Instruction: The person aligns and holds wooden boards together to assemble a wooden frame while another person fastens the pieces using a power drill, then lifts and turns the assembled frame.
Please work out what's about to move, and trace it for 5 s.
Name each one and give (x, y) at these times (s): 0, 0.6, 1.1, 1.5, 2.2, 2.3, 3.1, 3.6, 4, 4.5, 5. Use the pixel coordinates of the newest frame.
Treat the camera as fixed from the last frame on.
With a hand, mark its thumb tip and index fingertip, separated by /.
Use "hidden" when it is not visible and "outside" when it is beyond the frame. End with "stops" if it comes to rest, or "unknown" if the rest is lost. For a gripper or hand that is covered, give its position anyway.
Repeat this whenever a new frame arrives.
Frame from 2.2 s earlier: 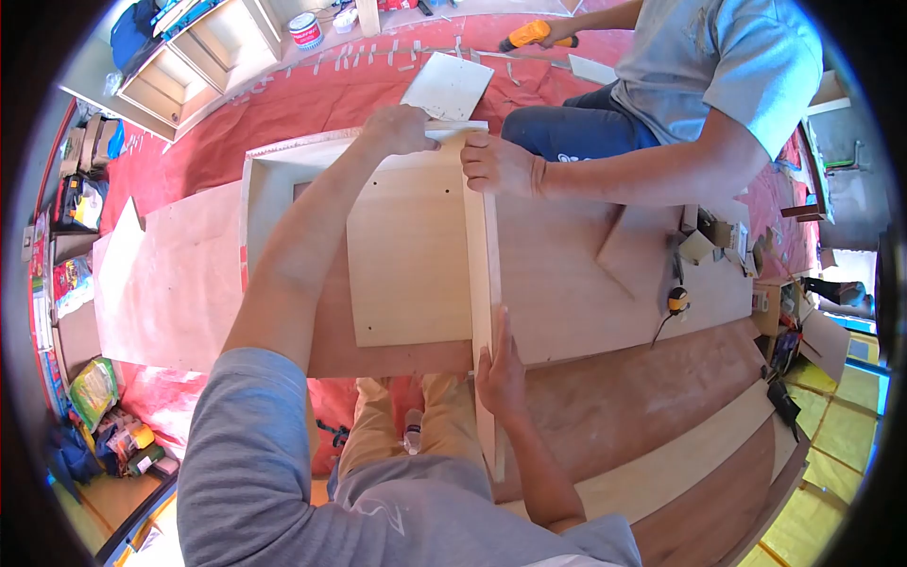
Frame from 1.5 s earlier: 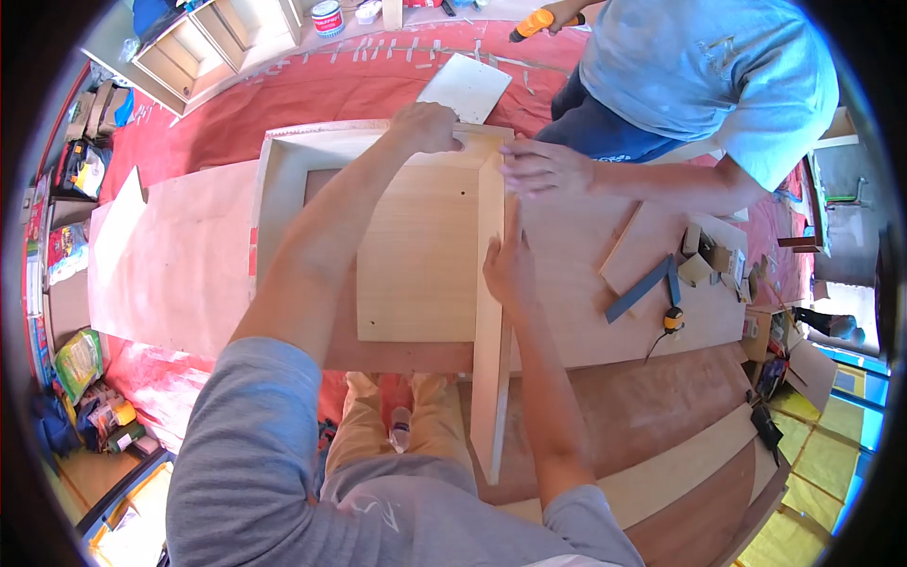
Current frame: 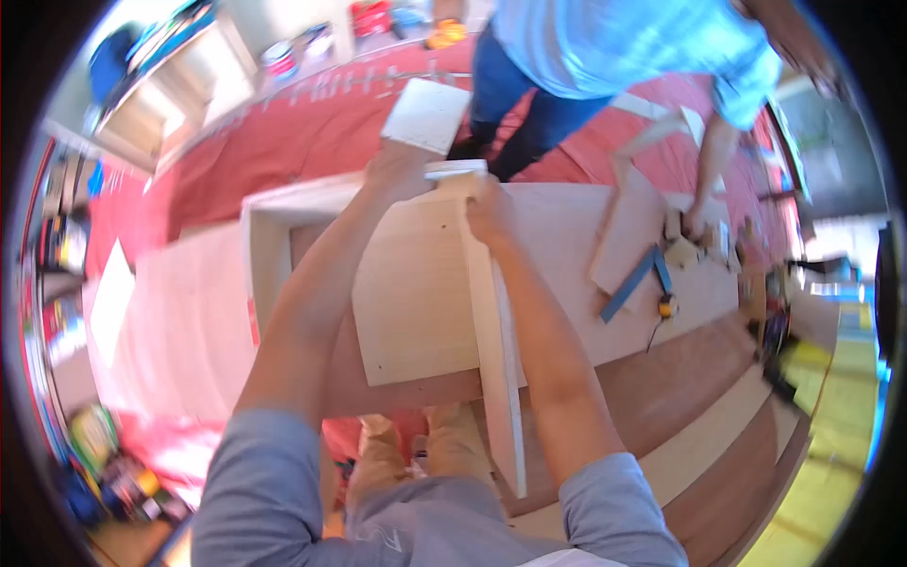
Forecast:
long pale wooden board: (493, 323) (495, 332) (499, 326) (488, 318) (497, 320) (497, 322) (493, 320) (462, 317) (447, 312) (436, 312) (429, 309)
right hand: (463, 200)/(475, 179) (466, 197)/(484, 182) (468, 197)/(487, 179) (470, 197)/(483, 178) (470, 197)/(487, 176) (469, 197)/(484, 175) (470, 197)/(481, 178) (478, 239)/(473, 226) (470, 216)/(462, 207) stops

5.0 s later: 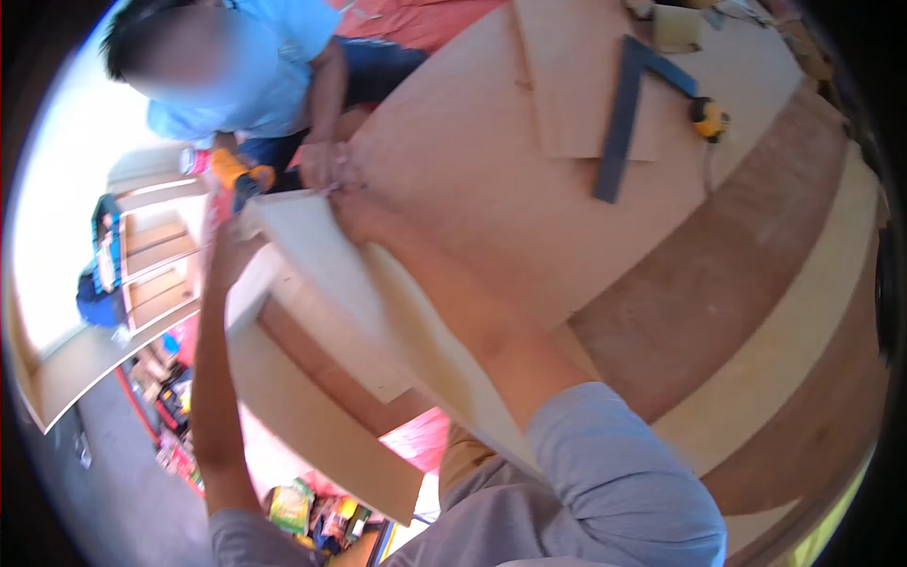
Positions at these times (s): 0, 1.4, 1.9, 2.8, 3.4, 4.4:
dark L-shaped try square: (625, 94) (413, 191) (387, 190) (385, 256) (577, 213) (473, 235)
thin reddish plywood sheet: (577, 68) (577, 68) (577, 68) (577, 68) (577, 68) (403, 205)
right hand: (342, 212)/(337, 199) (417, 149)/(423, 147) (392, 158)/(394, 118) (390, 221)/(397, 172) (571, 176)/(579, 130) (394, 175)/(415, 128)

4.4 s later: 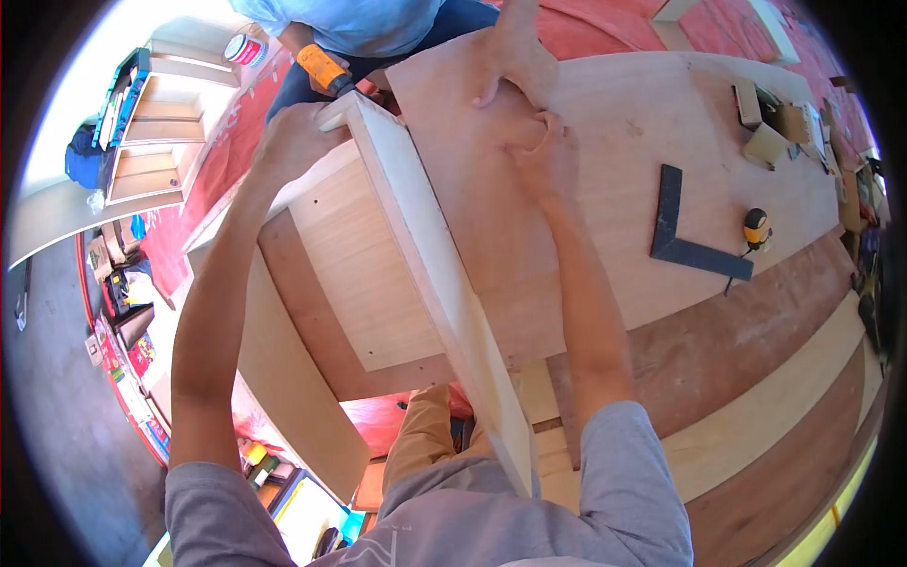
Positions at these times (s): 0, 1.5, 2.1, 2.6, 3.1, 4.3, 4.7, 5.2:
thin reddish plywood sheet: (489, 177) (527, 70) (510, 83) (510, 103) (497, 81) (501, 61) (507, 96) (525, 101)
right hand: (498, 146)/(538, 113) (517, 119)/(516, 71) (556, 79)/(581, 44) (467, 86)/(466, 38) (446, 63)/(478, 32) (452, 7)/(488, 12) (471, 41)/(478, 28) (621, 91)/(643, 80)

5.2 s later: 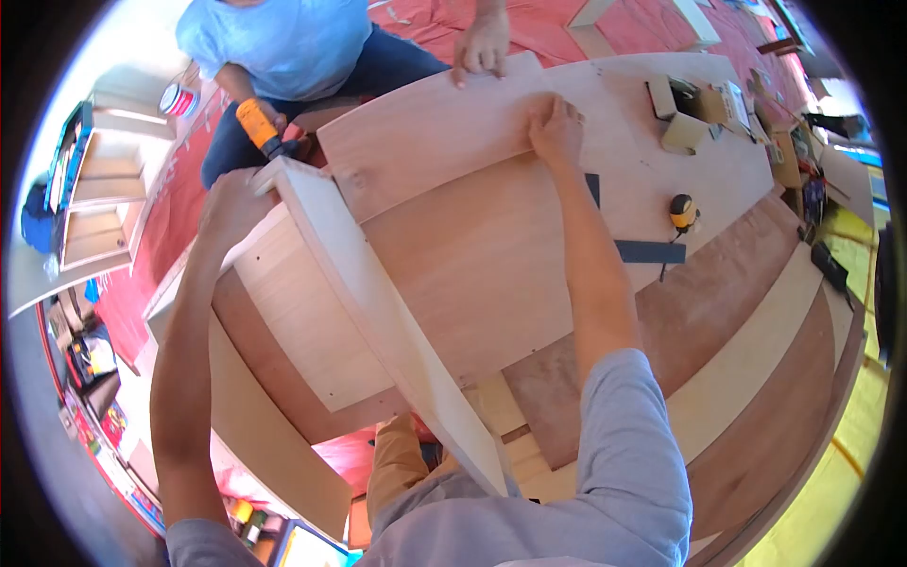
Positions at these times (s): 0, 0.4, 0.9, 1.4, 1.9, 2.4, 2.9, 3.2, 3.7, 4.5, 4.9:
left hand: (283, 194)/(273, 181) (288, 218)/(282, 168) (284, 179)/(286, 170) (287, 165)/(288, 174) (275, 161)/(278, 163) (281, 170)/(276, 161) (290, 173)/(271, 163) (288, 178)/(271, 158) (303, 192)/(265, 158) (306, 213)/(263, 158) (304, 214)/(260, 163)
right hand: (531, 110)/(553, 95) (525, 107)/(543, 88) stops

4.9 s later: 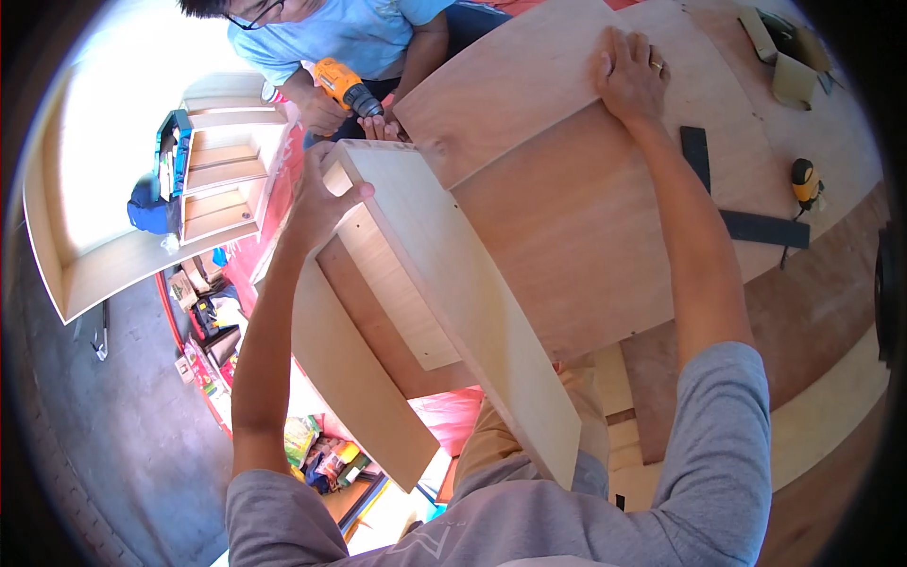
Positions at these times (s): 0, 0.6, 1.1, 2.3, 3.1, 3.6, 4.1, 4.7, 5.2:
thin reddish plywood sheet: (503, 85) (512, 80) (520, 79) (512, 86) (509, 89) (511, 89) (512, 88) (513, 87) (514, 97)
right hand: (605, 55)/(615, 28) (607, 57)/(615, 31) (606, 57)/(620, 31) (603, 55)/(615, 28) (604, 56)/(613, 29) (605, 55)/(615, 28) (605, 54)/(616, 29) (535, 62)/(528, 26) (472, 96)/(463, 55)

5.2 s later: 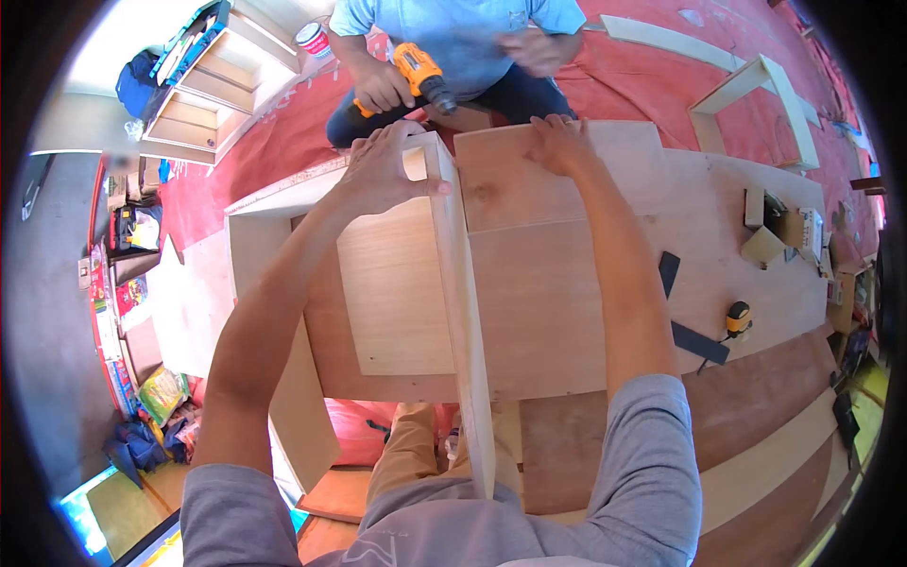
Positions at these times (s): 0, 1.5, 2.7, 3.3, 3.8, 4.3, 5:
thin reddish plywood sheet: (561, 174) (575, 212) (575, 212) (571, 206) (577, 226) (572, 218) (591, 210)
long pale wooden board: (461, 298) (465, 321) (464, 330) (465, 317) stops
left hand: (448, 191)/(420, 131) (422, 155)/(427, 129) (421, 161)/(418, 129) (437, 175)/(417, 129) stops
right hand: (527, 154)/(538, 117) (432, 208)/(445, 138) (430, 209)/(440, 146) (535, 205)/(549, 140) (535, 204)/(527, 144) (552, 208)/(569, 163) (691, 226)/(689, 210)

